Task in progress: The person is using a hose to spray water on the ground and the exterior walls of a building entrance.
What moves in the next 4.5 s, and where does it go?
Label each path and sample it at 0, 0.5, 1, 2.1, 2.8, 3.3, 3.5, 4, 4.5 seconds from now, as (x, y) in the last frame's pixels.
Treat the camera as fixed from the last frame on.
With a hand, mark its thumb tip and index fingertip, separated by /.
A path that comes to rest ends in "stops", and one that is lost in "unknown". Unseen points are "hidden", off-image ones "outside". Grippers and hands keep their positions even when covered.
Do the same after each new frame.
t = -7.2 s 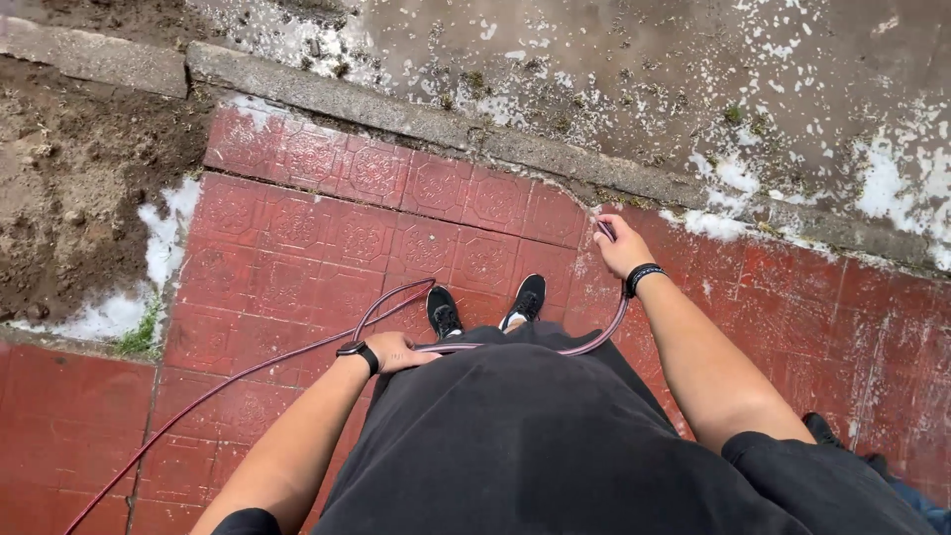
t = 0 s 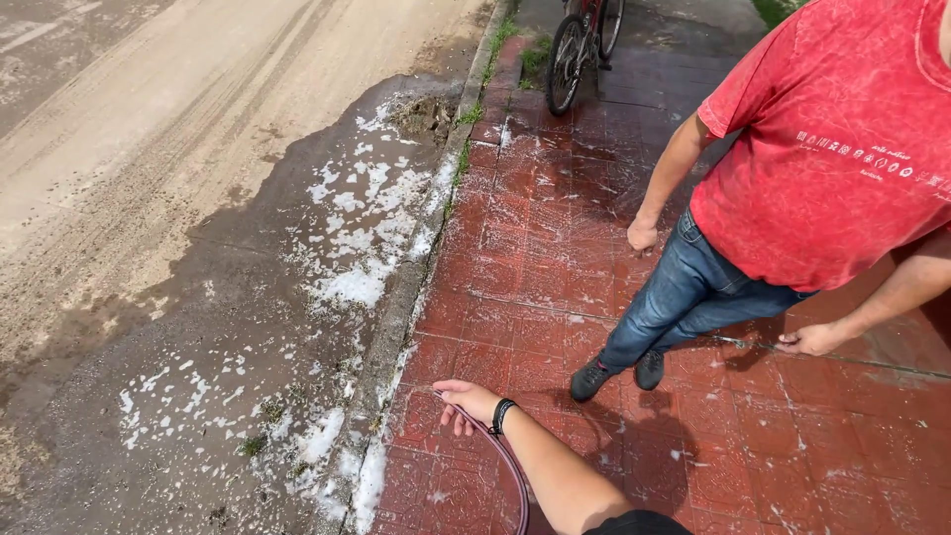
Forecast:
purple garden hose: (519, 479) (491, 481) outside outside outside outside outside outside outside
right hand: (444, 396)/(434, 386) (426, 380)/(419, 365) (299, 463)/(287, 462) outside outside outside outside outside outside

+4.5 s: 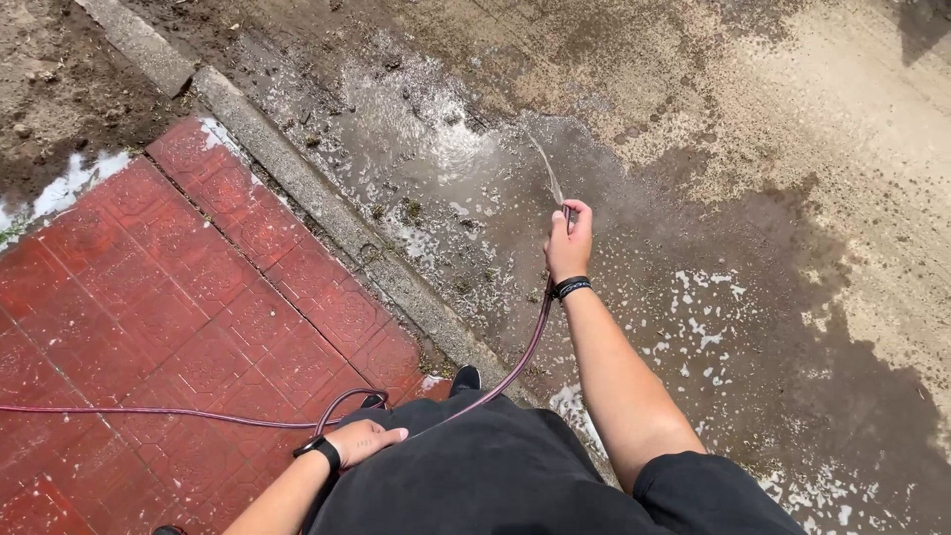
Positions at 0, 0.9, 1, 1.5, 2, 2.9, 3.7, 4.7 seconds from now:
purple garden hose: (514, 372) (491, 366) (486, 361) (472, 354) (364, 343) (346, 339) (406, 274) (426, 210)
left hand: (410, 430)/(373, 447) (406, 420)/(379, 481) (405, 424)/(383, 488) (354, 423)/(322, 468) (221, 373)/(188, 413) (213, 368)/(159, 375) (265, 281)/(219, 293) (286, 224)/(261, 236)
right hand: (560, 214)/(562, 207) (646, 242)/(657, 228) (641, 230)/(651, 222) (565, 186)/(573, 186) (490, 168)/(495, 162) (539, 205)/(544, 202) (627, 220)/(631, 218) (619, 95)/(622, 94)

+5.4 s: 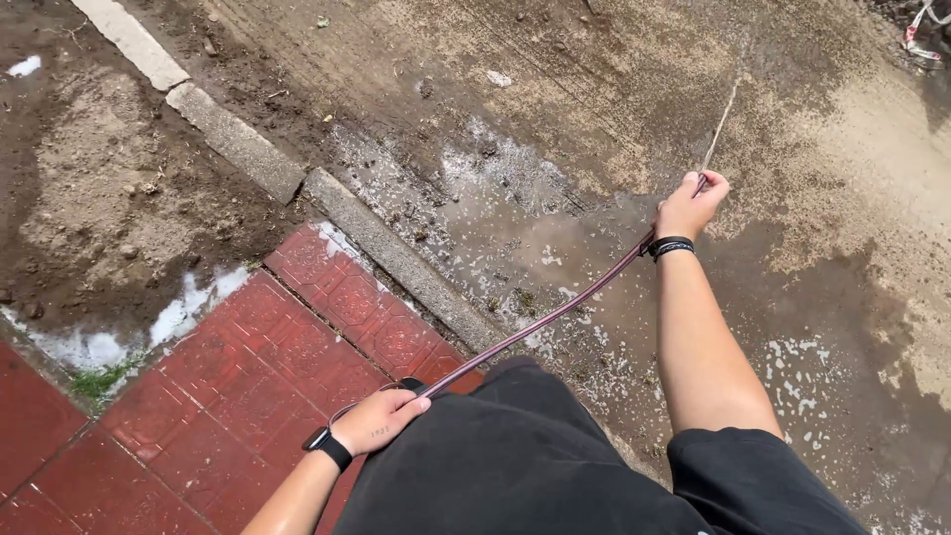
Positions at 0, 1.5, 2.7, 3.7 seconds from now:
purple garden hose: (542, 321) (370, 108) (361, 80) outside
left hand: (428, 397)/(406, 423) (238, 129)/(211, 145) (245, 82)/(213, 88) outside
right hand: (698, 177)/(701, 177) (472, 1)/outside (475, 13)/outside outside

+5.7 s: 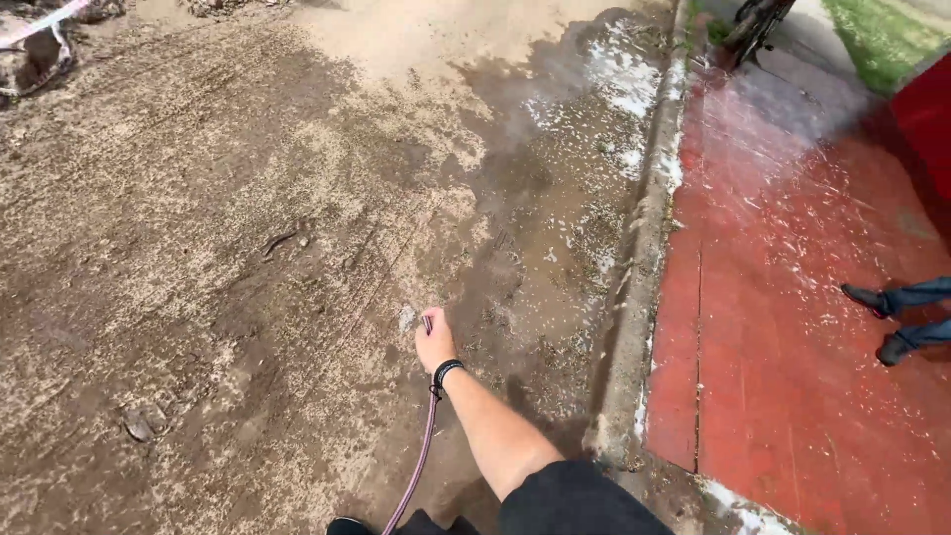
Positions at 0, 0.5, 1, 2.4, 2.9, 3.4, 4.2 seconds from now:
purple garden hose: (422, 458) (438, 496) outside (369, 502) (323, 451) (297, 453) outside
right hand: (422, 326)/(425, 317) (454, 348)/(454, 339) (457, 397)/(457, 388) (420, 337)/(428, 330) (373, 266)/(379, 259) (320, 250)/(322, 247) (64, 438)/(61, 430)

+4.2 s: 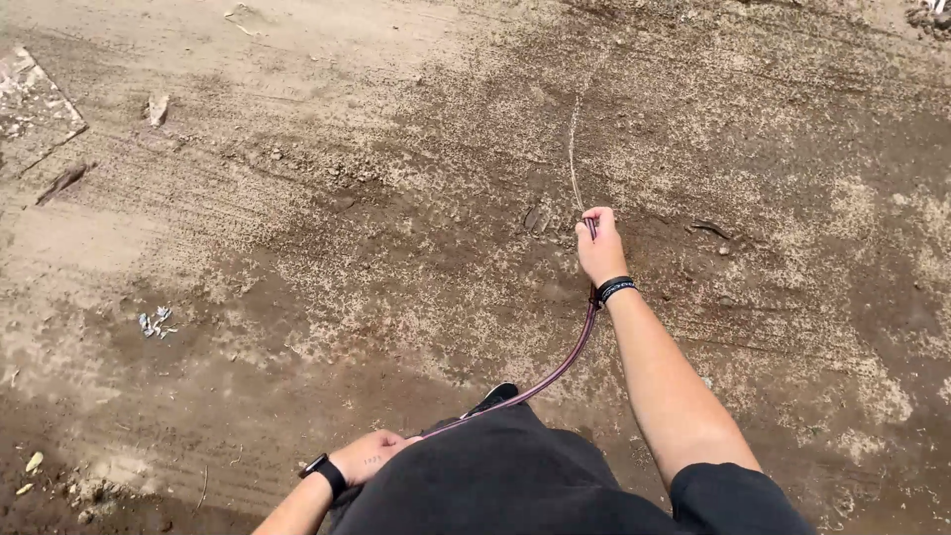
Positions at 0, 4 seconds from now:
purple garden hose: (535, 389) outside
left hand: (424, 443)/(387, 458) outside
right hand: (582, 224)/(585, 219) outside

